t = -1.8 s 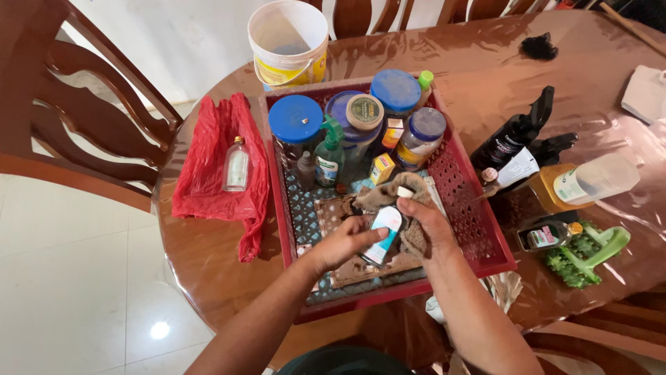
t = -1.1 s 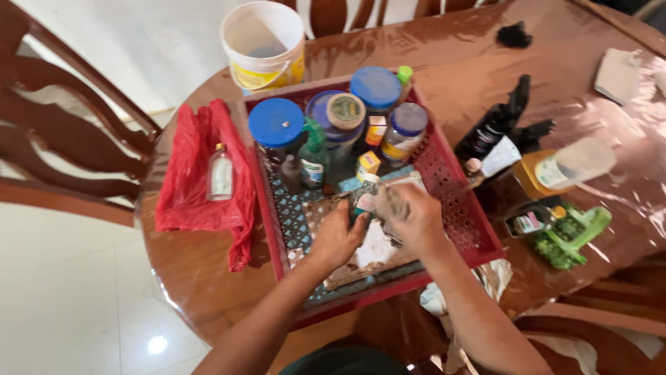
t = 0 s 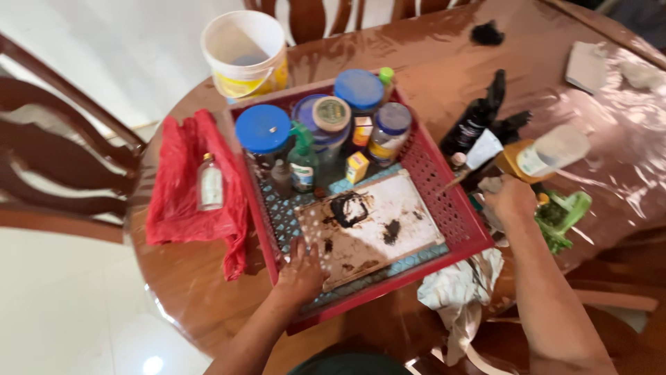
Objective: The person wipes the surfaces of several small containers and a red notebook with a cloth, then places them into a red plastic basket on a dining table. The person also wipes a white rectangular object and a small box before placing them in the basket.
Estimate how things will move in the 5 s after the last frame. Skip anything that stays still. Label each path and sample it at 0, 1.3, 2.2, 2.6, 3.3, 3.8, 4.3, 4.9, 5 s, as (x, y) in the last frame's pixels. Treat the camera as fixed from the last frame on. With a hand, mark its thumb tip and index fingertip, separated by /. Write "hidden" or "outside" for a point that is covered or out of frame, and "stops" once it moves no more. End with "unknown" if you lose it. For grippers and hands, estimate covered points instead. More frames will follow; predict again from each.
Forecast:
brown cleaning cloth: (491, 198) (398, 201) (373, 238) (370, 228) (376, 192) (378, 193) (405, 182) (380, 189) (393, 190)
dusty clear bottle with brown liquid: (281, 178) (274, 183) (327, 206) (328, 189) (363, 228) (370, 222) (381, 216) (364, 205) (372, 203)
left hand: (327, 276)/(311, 244) (283, 182)/(271, 176) (311, 188)/(315, 177) (343, 196)/(336, 185) (376, 238)/(371, 228) (363, 228)/(351, 206) (372, 230)/(378, 231) (370, 217)/(355, 187) (374, 221)/(361, 192)
right hand: (486, 194)/(499, 181) (396, 191)/(395, 172) (363, 239)/(343, 203) (357, 219)/(354, 213) (370, 187)/(370, 172) (368, 174)/(373, 165) (419, 158)/(401, 161) (377, 179)/(377, 171) (394, 172)/(397, 168)

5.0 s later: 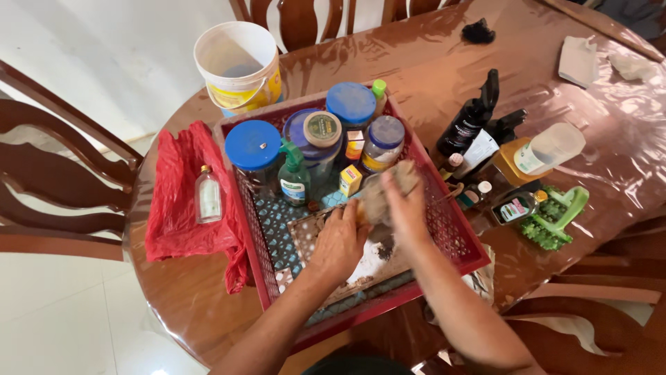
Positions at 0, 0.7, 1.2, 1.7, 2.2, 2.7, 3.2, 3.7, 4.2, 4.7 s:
brown cleaning cloth: (385, 196) (490, 164) (477, 171) (430, 185) (382, 227) (382, 202) (385, 206) (378, 237) (420, 208) (396, 202)
dusty clear bottle with brown liquid: (364, 211) (487, 184) (480, 180) (473, 176) (466, 172) stops
green spray bottle: (293, 175) (293, 175) (290, 165) (304, 175) (351, 199) (357, 192) (356, 166) (361, 167) (388, 211) (376, 187)
left hand: (368, 228)/(353, 199) (318, 206)/(306, 188) (302, 173)/(280, 153) (299, 156)/(287, 151) (348, 175)/(348, 160) (334, 189)/(340, 183) (349, 196)/(368, 203) (360, 211)/(361, 203) (352, 222)/(389, 248) (375, 219)/(367, 210)
right hand: (385, 178)/(388, 174) (484, 161)/(499, 143) (470, 166)/(485, 145) (417, 174)/(435, 150) (349, 210)/(343, 160) (367, 158)/(361, 161) (389, 158)/(381, 170) (380, 157)/(381, 144) (424, 148)/(391, 144) (398, 145)/(389, 146)

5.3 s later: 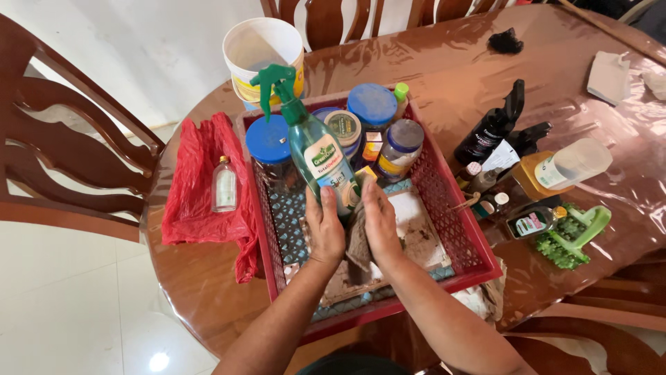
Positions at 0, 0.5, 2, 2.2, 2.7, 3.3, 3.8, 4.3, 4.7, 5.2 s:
brown cleaning cloth: (358, 237) (368, 239) (462, 144) (461, 156) (481, 152) (375, 209) (359, 231) (376, 254) (363, 232) (350, 241)
green spray bottle: (317, 151) (345, 166) (486, 108) (473, 128) (480, 140) stops
small yellow box: (366, 177) (366, 177) (366, 177) (366, 177) (363, 178) (352, 197) (340, 217) (344, 231) (334, 209) (332, 216)
left hand: (324, 190)/(328, 174) (359, 200)/(340, 174) (368, 240)/(356, 206) (362, 230)/(349, 195) (372, 198)/(353, 177) (367, 224)/(370, 200) (348, 228)/(339, 219) (327, 223)/(332, 209) (325, 208)/(337, 208) (323, 209)/(342, 211)
right hand: (373, 184)/(362, 174) (373, 186)/(359, 189) (495, 100)/(511, 87) (478, 119)/(500, 104) (493, 121)/(523, 112) (364, 192)/(370, 183) (346, 216)/(353, 196) (361, 237)/(350, 224) (350, 228)/(356, 209) (350, 233)/(350, 201)

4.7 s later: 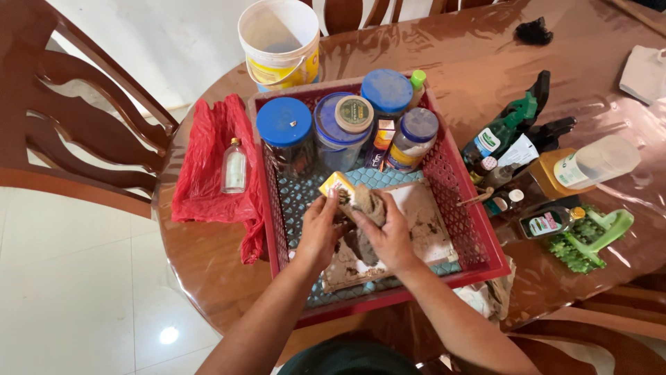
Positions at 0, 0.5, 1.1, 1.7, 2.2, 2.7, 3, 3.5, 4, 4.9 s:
brown cleaning cloth: (367, 219) (354, 227) (383, 207) (431, 220) (563, 232) (530, 237) (575, 219) (431, 201) (433, 196) (362, 205)
small yellow box: (338, 193) (337, 200) (354, 216) (397, 210) (529, 229) (515, 232) (506, 233) stops
small round tin with dark green label: (354, 114) (354, 114) (354, 114) (354, 114) (354, 114) (354, 114) (354, 114) (352, 118) (366, 137) hidden
left hand: (331, 193)/(343, 194) (329, 194)/(348, 198) (359, 207)/(368, 204) (392, 192)/(394, 199) (477, 214)/(485, 189) (526, 233)/(533, 218) (475, 203)/(484, 185) (362, 139)/(330, 97) (375, 156)/(351, 109) (372, 233)/(356, 186)
right hand: (355, 214)/(362, 196) (354, 219)/(356, 187) (396, 181)/(386, 180) (405, 224)/(403, 181) (532, 228)/(535, 192) (507, 230)/(505, 208) (549, 212)/(569, 184) (435, 203)/(436, 168) (441, 188)/(440, 171) (352, 198)/(355, 178)

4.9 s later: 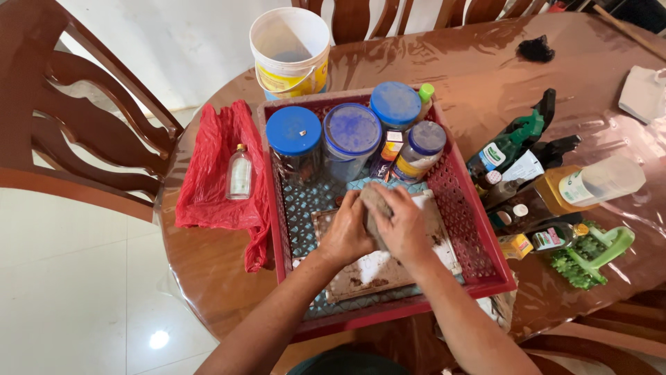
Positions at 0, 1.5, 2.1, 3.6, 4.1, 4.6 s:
brown cleaning cloth: (376, 211) (412, 207) (384, 224) (379, 223) (368, 236) (362, 237)
small round tin with dark green label: hidden (388, 204) (372, 223) (362, 222) (354, 207) (346, 210)
left hand: (384, 240)/(369, 193) (378, 223)/(370, 208) (373, 235)/(370, 227) (372, 245)/(368, 216) (344, 210)/(340, 199) (334, 208)/(338, 218)
right hand: (366, 205)/(369, 184) (409, 188)/(412, 182) (375, 234)/(378, 209) (380, 212)/(375, 199) (386, 201)/(368, 197) (367, 200)/(351, 196)

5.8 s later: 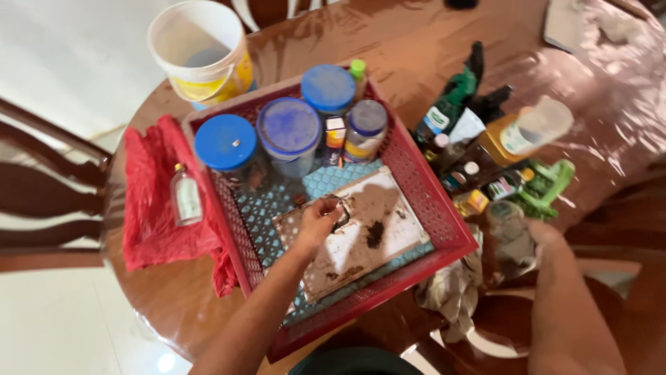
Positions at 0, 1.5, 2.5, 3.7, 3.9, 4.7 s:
brown cleaning cloth: (515, 248) (395, 208) (460, 175) (405, 206) (389, 220) (382, 257)
small round tin with dark green label: (505, 217) (491, 227) stops
stained white rectangular board: (352, 233) (350, 243) (326, 224) (170, 190) (161, 193) (161, 193)
left hand: (340, 210)/(337, 202) (293, 216)/(281, 223) (227, 230)/(229, 224) (146, 242)/(144, 254) (149, 248)/(83, 261) (297, 226)/(290, 205)
right hand: (516, 216)/(505, 224) (390, 195)/(399, 178) (480, 167)/(483, 159) (410, 190)/(411, 176) (386, 198)/(383, 199) (369, 259)/(365, 248)

